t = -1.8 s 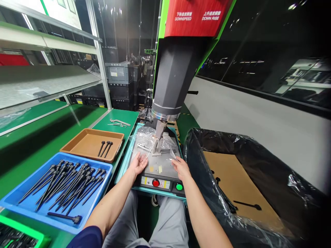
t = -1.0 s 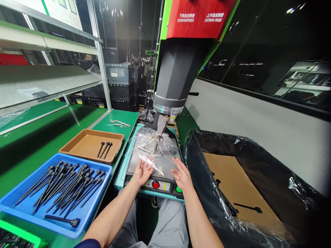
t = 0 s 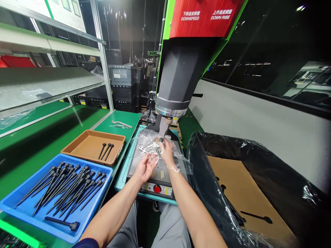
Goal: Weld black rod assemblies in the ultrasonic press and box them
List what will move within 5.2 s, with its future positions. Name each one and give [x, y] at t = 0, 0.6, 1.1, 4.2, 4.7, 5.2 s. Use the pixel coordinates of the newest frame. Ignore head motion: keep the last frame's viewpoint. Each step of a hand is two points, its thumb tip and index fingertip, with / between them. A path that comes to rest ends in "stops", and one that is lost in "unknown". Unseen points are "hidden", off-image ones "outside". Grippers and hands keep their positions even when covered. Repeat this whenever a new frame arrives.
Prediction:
black rod with round head: [161, 145] [164, 146] [157, 227] hidden hidden hidden
small black plastic cap: hidden hidden hidden [14, 235] [117, 171] [141, 169]
left hand: [148, 155]/[150, 153] [146, 151]/[147, 150] [145, 161]/[145, 160] [23, 229]/[19, 236] [115, 174]/[113, 169] [140, 171]/[139, 166]
right hand: [161, 143]/[163, 139] [163, 141]/[164, 139] [152, 202]/[151, 202] unknown

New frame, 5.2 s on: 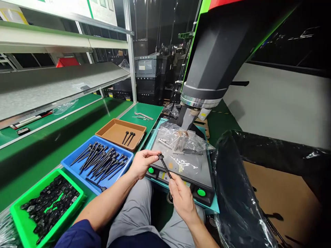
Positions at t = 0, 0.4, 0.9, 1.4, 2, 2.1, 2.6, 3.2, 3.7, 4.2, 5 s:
clear plastic film: [181, 146] [181, 146] [181, 146] [181, 146] [186, 141] [187, 140] [182, 134] [178, 133] [176, 135] [176, 134] [173, 132]
black rod with round head: [167, 169] [169, 169] [174, 172] [186, 202] [173, 204] [167, 200] [164, 170] [167, 161] [180, 154] [180, 148] [180, 140]
small black plastic cap: [160, 156] [164, 156] [170, 160] [184, 186] [169, 187] [164, 184] [167, 166] [169, 150] [183, 143] hidden hidden
left hand: [159, 158]/[158, 154] [164, 160]/[164, 155] [172, 164]/[169, 157] [183, 189]/[186, 187] [171, 151]/[167, 151] [171, 150]/[168, 152] [161, 142]/[160, 143] [154, 142]/[154, 140] [150, 144]/[149, 145] [150, 143]/[149, 144] [150, 142]/[149, 143]
right hand: [170, 180]/[166, 174] [176, 178]/[169, 177] [178, 181]/[171, 180] [185, 183]/[179, 187] [172, 184]/[168, 185] [167, 181]/[163, 182] [165, 156]/[164, 158] [173, 148]/[172, 147] [182, 144]/[181, 143] unknown

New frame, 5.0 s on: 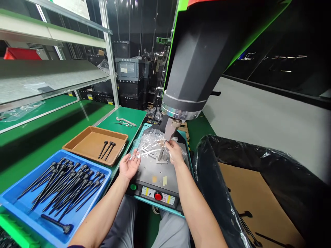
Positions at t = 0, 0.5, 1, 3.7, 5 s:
clear plastic film: [154, 146] [155, 146] [155, 146] [140, 144] [136, 143]
left hand: [130, 155]/[129, 156] [129, 155]/[128, 156] [128, 154]/[129, 152] [166, 154]/[163, 139] [146, 163]/[151, 141]

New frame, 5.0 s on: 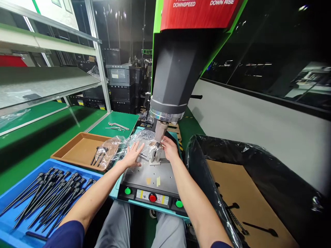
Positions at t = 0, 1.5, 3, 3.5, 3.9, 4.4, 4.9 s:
black rod with round head: [155, 152] [155, 153] [155, 153] [155, 153] [155, 153] [155, 152] [159, 169]
small black plastic cap: [158, 144] [157, 145] [157, 145] [157, 145] [157, 145] [161, 153] [165, 163]
left hand: [140, 166]/[144, 144] [136, 167]/[134, 157] [122, 177]/[117, 173] [116, 172]/[117, 168] [122, 172]/[125, 167] [126, 167]/[128, 161] [131, 172]/[134, 171]

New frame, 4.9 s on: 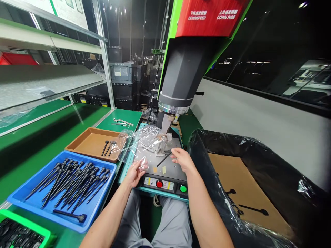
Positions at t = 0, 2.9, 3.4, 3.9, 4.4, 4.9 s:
black rod with round head: hidden hidden hidden [180, 209] [141, 202] [144, 206]
small black plastic cap: hidden [59, 197] [110, 177] [126, 179] [134, 196] [138, 200]
left hand: [140, 161]/[142, 160] [71, 193]/[64, 196] [110, 182]/[110, 178] [126, 176]/[126, 173] [133, 196]/[137, 189] [139, 205]/[142, 198]

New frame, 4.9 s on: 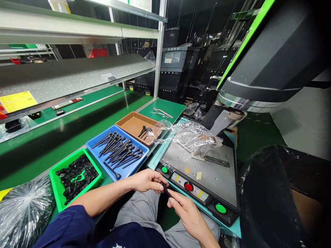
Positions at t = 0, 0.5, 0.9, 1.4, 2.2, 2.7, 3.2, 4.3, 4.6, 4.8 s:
black rod with round head: [170, 194] [173, 195] [174, 196] [187, 196] [211, 196] [198, 173] [203, 154] [202, 145] stops
small black plastic cap: [165, 186] [170, 189] hidden hidden [219, 185] [205, 162] [211, 146] hidden hidden hidden
left hand: [166, 190]/[169, 186] [170, 186]/[174, 182] [173, 190]/[178, 179] [189, 200]/[193, 180] [162, 156]/[158, 155] [163, 153]/[161, 154] [166, 156]/[163, 157] [168, 158]/[165, 159] stops

